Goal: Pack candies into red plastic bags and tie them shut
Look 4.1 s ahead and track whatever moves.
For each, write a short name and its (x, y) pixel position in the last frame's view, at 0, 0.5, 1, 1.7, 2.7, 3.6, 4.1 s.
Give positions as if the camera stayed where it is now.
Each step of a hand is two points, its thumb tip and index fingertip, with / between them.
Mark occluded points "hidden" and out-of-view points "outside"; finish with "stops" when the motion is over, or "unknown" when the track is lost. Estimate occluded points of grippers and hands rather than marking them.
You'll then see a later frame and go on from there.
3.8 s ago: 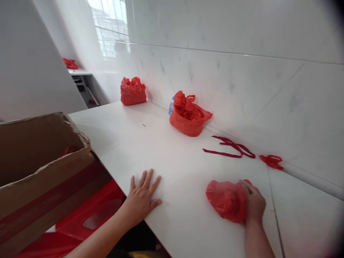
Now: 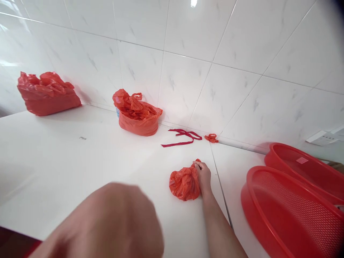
small filled red plastic bag: (185, 183) (189, 184) (186, 180) (182, 179) (179, 176) (182, 177) (181, 179)
right hand: (196, 164)/(193, 162) (196, 164)/(193, 161) (201, 161)/(199, 158) (194, 164)/(189, 160) (194, 165)/(188, 162) (201, 160)/(199, 166) unknown

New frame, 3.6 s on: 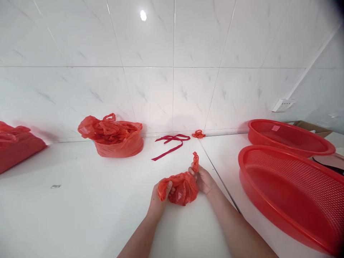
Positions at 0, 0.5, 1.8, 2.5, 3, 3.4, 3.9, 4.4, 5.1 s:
small filled red plastic bag: (181, 189) (181, 192) (182, 193) (181, 188) (180, 193) (175, 201) (179, 198) (177, 197) (179, 199)
left hand: (173, 181)/(173, 191) (169, 180)/(171, 188) (170, 181)/(166, 196) (166, 179)/(166, 193) (168, 180)/(168, 184) (165, 178)/(164, 181) (179, 191)/(178, 184) (172, 182)/(175, 178) (172, 186)/(180, 183)

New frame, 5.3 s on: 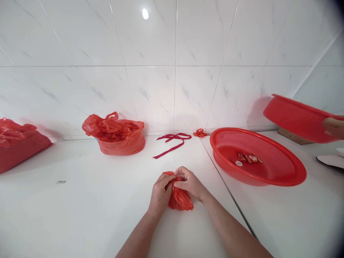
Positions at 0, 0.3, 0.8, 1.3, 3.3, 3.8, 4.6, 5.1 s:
small filled red plastic bag: (180, 197) (178, 196) (180, 197) (180, 197) (31, 221) stops
empty red plastic bag: hidden hidden hidden hidden hidden (101, 123) (186, 153) (171, 159)
thin red plastic bag with handles: hidden hidden hidden hidden hidden (111, 123) (182, 158) (181, 163)
left hand: (172, 183)/(179, 178) (170, 184)/(177, 180) (174, 186)/(171, 190) (174, 185)/(176, 188) (86, 149)/(63, 142) (119, 131)/(104, 123) (173, 165)/(171, 154) (157, 166)/(153, 158)
right hand: (175, 183)/(176, 177) (175, 188)/(174, 179) (178, 182)/(176, 178) (180, 179)/(175, 178) (188, 166)/(186, 166) (188, 166)/(186, 166) (189, 163)/(190, 158) (191, 168)/(190, 166)

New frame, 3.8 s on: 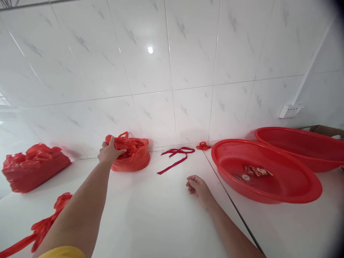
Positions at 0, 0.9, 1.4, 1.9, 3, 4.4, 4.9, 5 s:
empty red plastic bag: (111, 143) (178, 167) (167, 174) (167, 168) (163, 166) stops
thin red plastic bag with handles: (119, 143) (183, 173) (182, 178) (188, 198) (176, 185) (177, 178) (182, 176) (185, 179)
left hand: (126, 149)/(114, 142) (175, 180)/(173, 169) (160, 181)/(157, 173) (159, 177)/(147, 170) (171, 188)/(170, 185) (156, 183)/(155, 184) (165, 184)/(163, 185) (168, 186)/(164, 188)
right hand: (190, 181)/(188, 181) (191, 177)/(192, 172) (193, 183)/(192, 181) (206, 174)/(204, 176) (192, 182)/(189, 182) (209, 173)/(212, 174) (188, 187)/(186, 176) (187, 186)/(183, 178)

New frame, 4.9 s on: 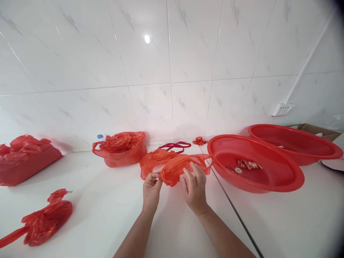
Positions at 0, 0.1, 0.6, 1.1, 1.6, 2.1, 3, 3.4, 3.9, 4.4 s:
thin red plastic bag with handles: (180, 169) (182, 172) (175, 181) (177, 183) (178, 178) (178, 185) (184, 186) (182, 204) (179, 196) (172, 192)
left hand: (163, 177)/(161, 178) (165, 178)/(162, 180) (158, 176)/(154, 177) (159, 177)/(156, 176) (155, 173)/(154, 174) (169, 187)/(172, 182) (170, 205)/(173, 199) (172, 193)/(175, 186) (162, 180)/(158, 173) (158, 183)/(155, 180)
right hand: (186, 178)/(183, 169) (184, 178)/(180, 170) (179, 185)/(175, 179) (194, 171)/(191, 168) (178, 186)/(175, 174) (176, 194)/(173, 181) unknown

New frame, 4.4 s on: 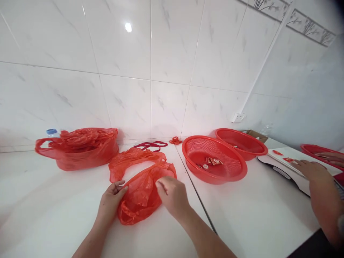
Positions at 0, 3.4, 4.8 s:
thin red plastic bag with handles: (144, 193) (154, 185) (153, 185)
handful of wrapped candies: hidden (213, 175) (152, 185)
left hand: (129, 185)/(126, 182) (120, 193)/(121, 190) (122, 194)/(122, 191)
right hand: (162, 180)/(158, 183) (212, 178)/(208, 178) unknown

